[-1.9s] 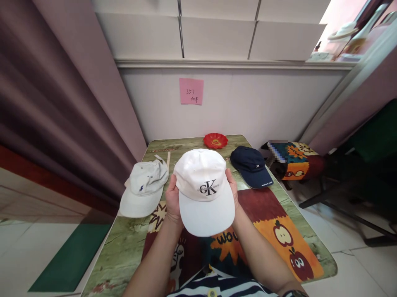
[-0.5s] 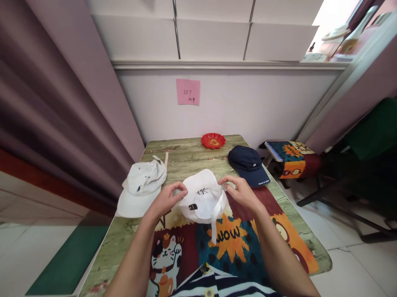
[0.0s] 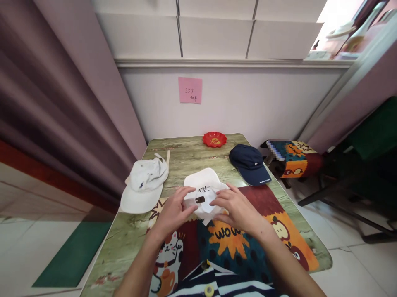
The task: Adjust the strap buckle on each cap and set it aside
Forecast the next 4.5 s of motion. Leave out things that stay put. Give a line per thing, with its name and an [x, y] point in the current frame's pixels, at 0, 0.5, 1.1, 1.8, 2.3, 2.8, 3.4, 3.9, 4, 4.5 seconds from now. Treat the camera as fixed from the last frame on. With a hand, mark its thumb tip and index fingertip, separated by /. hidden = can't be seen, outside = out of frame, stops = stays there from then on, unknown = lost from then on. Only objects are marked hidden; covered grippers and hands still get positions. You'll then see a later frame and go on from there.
white CK logo cap: [203, 195] [206, 185] [202, 185] [204, 184] [202, 185] stops
left hand: [196, 206]/[197, 194] [198, 180]/[192, 177] [197, 176]/[196, 169] [203, 176]/[199, 171] [201, 179]/[199, 173] [198, 179]/[193, 178] [197, 182]/[196, 180] stops
right hand: [212, 219]/[208, 210] [217, 170]/[217, 171] [206, 170]/[206, 173] [206, 172]/[206, 175] [204, 175]/[203, 178] [200, 177]/[201, 180] [204, 179]/[203, 182] [210, 178]/[208, 180] [207, 181]/[206, 182] [204, 181]/[201, 183]

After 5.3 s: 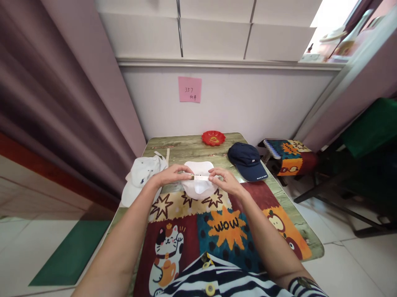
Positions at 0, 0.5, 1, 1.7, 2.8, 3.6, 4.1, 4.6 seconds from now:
white CK logo cap: [199, 180] [199, 180] [198, 180] [200, 184] [205, 189] [233, 135] [247, 154] [248, 158]
left hand: [192, 178]/[195, 177] [191, 178]/[192, 178] [189, 179]/[190, 181] [185, 186]/[189, 183] [179, 175]/[201, 169] [202, 190]/[208, 191] [207, 197]/[210, 195] [207, 198]/[209, 196]

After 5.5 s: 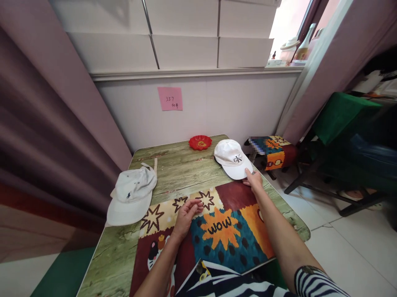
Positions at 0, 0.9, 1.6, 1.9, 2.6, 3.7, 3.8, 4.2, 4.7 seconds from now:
white Polo logo cap: [131, 194] [127, 197] [149, 184] [191, 198] [196, 194] [198, 194] [199, 192] [198, 188] [190, 189]
left hand: [198, 205]/[201, 202] [150, 185]/[147, 183] [140, 172]/[139, 175] [184, 182]/[184, 185] [169, 189]/[182, 180] [177, 184]/[180, 176] [178, 183]/[181, 175] [180, 185]/[182, 177] [175, 183]/[173, 175]
right hand: [246, 169]/[256, 170] [201, 180]/[200, 182] [198, 180]/[190, 183] [202, 178]/[188, 182] [211, 174]/[197, 174] [210, 174]/[203, 173] [212, 172]/[202, 171] [214, 171]/[201, 170] [205, 186]/[201, 181]

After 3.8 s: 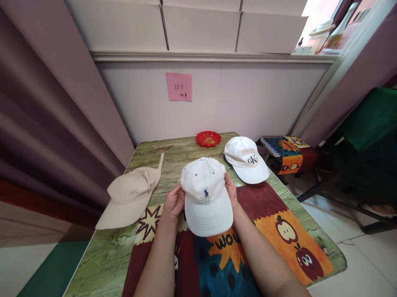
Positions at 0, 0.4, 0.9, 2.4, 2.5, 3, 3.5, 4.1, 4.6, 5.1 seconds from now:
white Polo logo cap: [206, 195] [205, 190] [196, 191] [202, 189] [200, 186] [195, 172] [193, 173] [196, 174] stops
left hand: [182, 183]/[186, 174] [184, 185]/[187, 176] [179, 183]/[177, 173] [193, 185]/[194, 179] [191, 181]/[192, 176] [185, 173]/[182, 168] [186, 171]/[186, 164] [188, 173]/[190, 167] [190, 170]/[191, 165] [191, 174]/[191, 167]
right hand: [223, 173]/[211, 170] [224, 172]/[209, 169] [214, 189]/[210, 182] [218, 191]/[207, 181] [214, 181]/[206, 179] [200, 186]/[191, 181] [206, 162]/[204, 155] [207, 161]/[207, 164] [204, 165]/[204, 169] [204, 167]/[205, 173]

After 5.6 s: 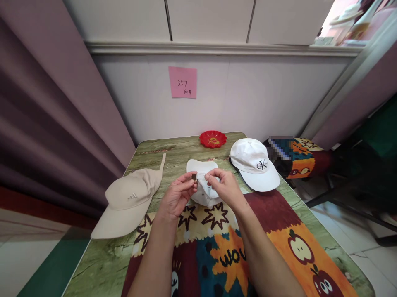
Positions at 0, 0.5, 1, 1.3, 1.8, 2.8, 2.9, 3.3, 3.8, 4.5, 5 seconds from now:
left hand: [196, 182]/[196, 173] [196, 181]/[192, 176] [198, 180]/[192, 177] [197, 181]/[192, 178] [199, 186]/[197, 177] [199, 184]/[197, 181] [198, 184]/[197, 181] [199, 183]/[199, 181] [200, 188]/[191, 191] [199, 178]/[193, 180] [194, 176]/[190, 177]

